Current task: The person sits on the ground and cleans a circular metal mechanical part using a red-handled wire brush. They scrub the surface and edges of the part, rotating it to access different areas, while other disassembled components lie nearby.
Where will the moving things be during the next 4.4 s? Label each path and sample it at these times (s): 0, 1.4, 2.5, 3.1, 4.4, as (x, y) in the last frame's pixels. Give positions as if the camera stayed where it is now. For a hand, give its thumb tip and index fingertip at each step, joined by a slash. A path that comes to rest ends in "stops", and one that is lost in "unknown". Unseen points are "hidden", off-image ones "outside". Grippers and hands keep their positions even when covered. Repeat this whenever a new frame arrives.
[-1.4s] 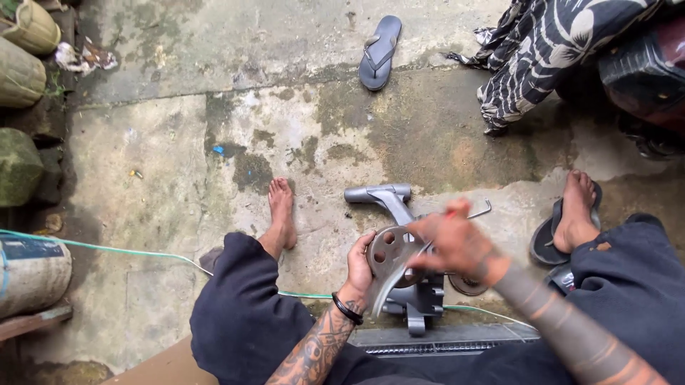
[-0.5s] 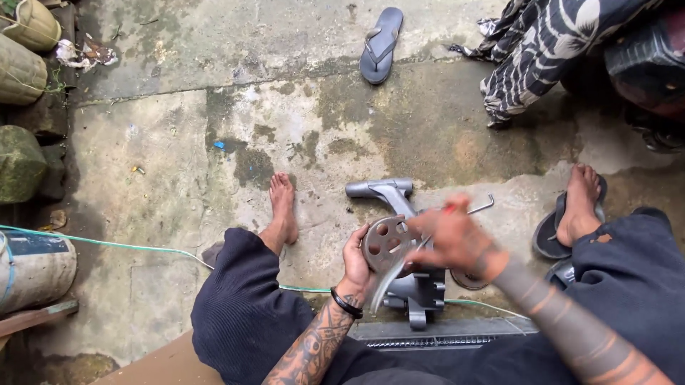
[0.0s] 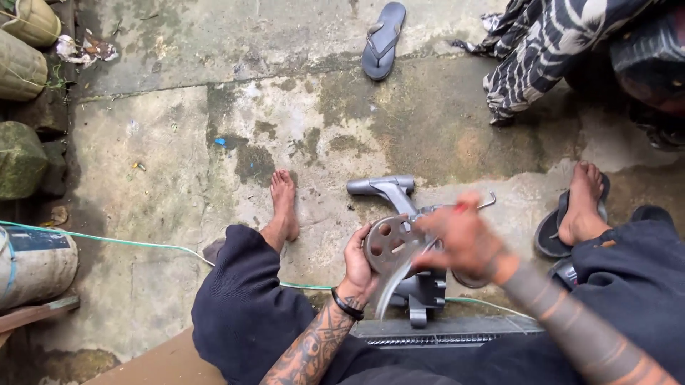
red-handled wire brush: (420, 252) (437, 213) (445, 208) (448, 206) (428, 227)
right hand: (415, 254)/(422, 215) (421, 237)/(434, 200) (424, 235)/(438, 195) (427, 226)/(443, 189) (421, 239)/(430, 199)

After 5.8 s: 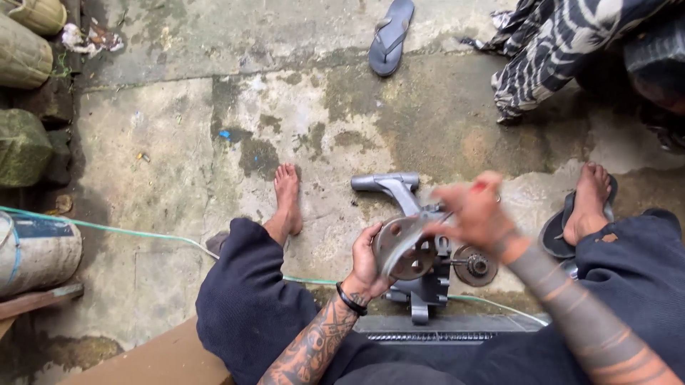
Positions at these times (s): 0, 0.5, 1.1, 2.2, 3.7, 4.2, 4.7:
round metal clutch bell with holes: (405, 248) (400, 244) (396, 245) (410, 234) (406, 246) stops
red-handled wire brush: (430, 221) (412, 260) (433, 241) (471, 221) (440, 238) (416, 258) (427, 231)
left hand: (379, 220)/(396, 224) (376, 221)/(394, 222) (372, 219)/(405, 214) (386, 214)/(417, 209) (384, 221)/(417, 218) (383, 223)/(398, 224) (387, 217)/(405, 221)
right hand: (416, 241)/(425, 202) (409, 260)/(416, 219) (430, 247)/(439, 205) (456, 240)/(466, 209) (429, 251)/(440, 213) (406, 262)/(423, 223) (416, 243)/(434, 204)

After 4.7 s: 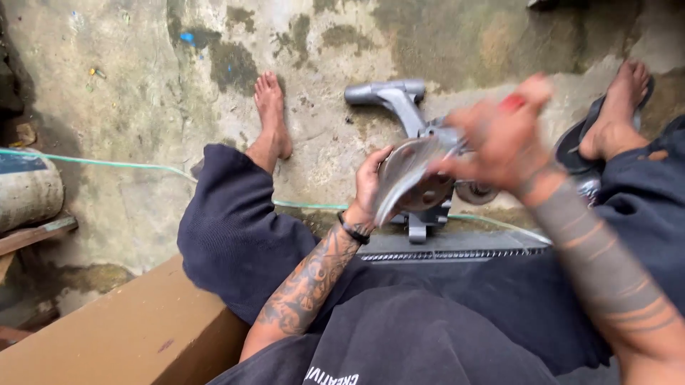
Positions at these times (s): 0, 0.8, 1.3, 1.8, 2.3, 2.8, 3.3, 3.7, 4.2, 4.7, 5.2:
round metal clutch bell with holes: (415, 175) (407, 169) (399, 164) (399, 165) (403, 169) (409, 173) (421, 175) (410, 179) (406, 174) (403, 168) (399, 161)
red-handled wire brush: (439, 156) (465, 141) (426, 190) (477, 141) (464, 150) (426, 190) (479, 132) (423, 190) (476, 138) (426, 193) (478, 136)
left hand: (389, 139)/(411, 143) (379, 136)/(416, 131) (370, 134)/(399, 135) (365, 140)/(407, 129) (373, 136)/(410, 133) (383, 133)/(410, 135) (392, 142)/(414, 148) (391, 143)/(416, 150) (380, 145)/(420, 134) (376, 141)/(409, 134) (365, 136)/(407, 122)
right hand: (425, 170)/(450, 122) (438, 164)/(462, 120) (416, 195)/(435, 158) (453, 165)/(483, 120) (441, 170)/(468, 130) (417, 194)/(439, 157) (445, 161)/(471, 120) (414, 193)/(434, 154) (448, 157)/(482, 133) (414, 201)/(435, 162) (450, 157)/(480, 116)

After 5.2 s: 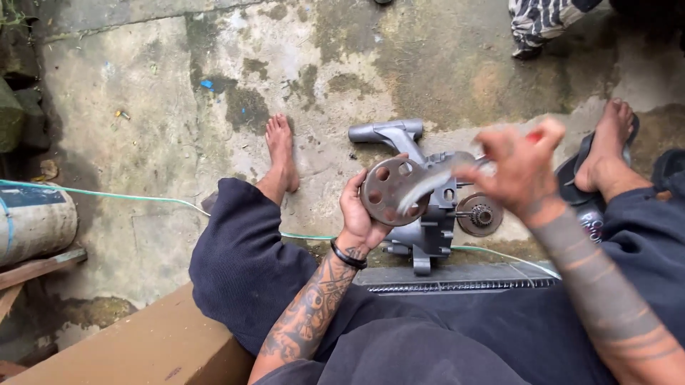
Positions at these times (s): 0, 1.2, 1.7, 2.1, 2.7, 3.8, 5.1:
round metal clutch bell with holes: (395, 191) (413, 206) (414, 206) (418, 203) (420, 203) (411, 203) (411, 200)
red-handled wire brush: (467, 168) (471, 163) (435, 198) (465, 165) (469, 160) (461, 170) (478, 171)
left hand: (363, 168)/(401, 156) (386, 180)/(413, 178) (392, 180)/(405, 189) (390, 178)/(413, 177) (393, 179)/(414, 177) (392, 166)/(417, 170) (383, 164)/(410, 170)
right hand: (442, 187)/(467, 150) (448, 189)/(473, 152) (427, 215)/(440, 174) (441, 195)/(469, 156) (446, 191)/(471, 152) (447, 196)/(463, 162) (453, 192)/(477, 155)

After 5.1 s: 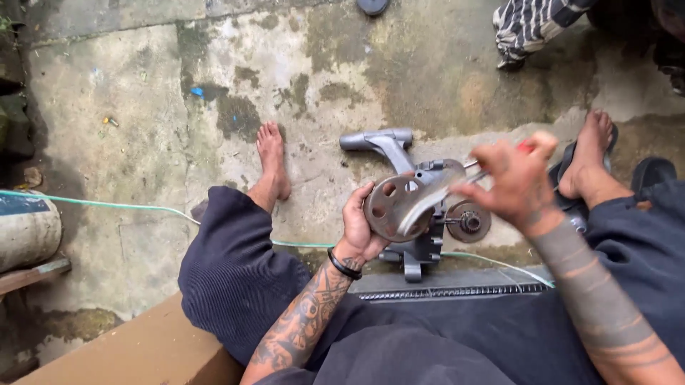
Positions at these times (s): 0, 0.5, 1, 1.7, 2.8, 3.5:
round metal clutch bell with holes: (398, 209) (396, 208) (398, 206) (406, 219) (374, 203) (426, 266)
red-handled wire brush: (462, 180) (435, 209) (428, 226) (442, 204) (449, 291) (462, 244)
left hand: (371, 174)/(396, 179) (373, 174)/(399, 178) (372, 173)/(396, 178) (387, 183)/(408, 185) (343, 186)/(363, 179) (409, 248)/(425, 220)
right hand: (439, 200)/(461, 164) (423, 223)/(442, 186) (417, 231)/(439, 194) (424, 221)/(447, 184) (450, 327)/(456, 293) (459, 279)/(478, 246)

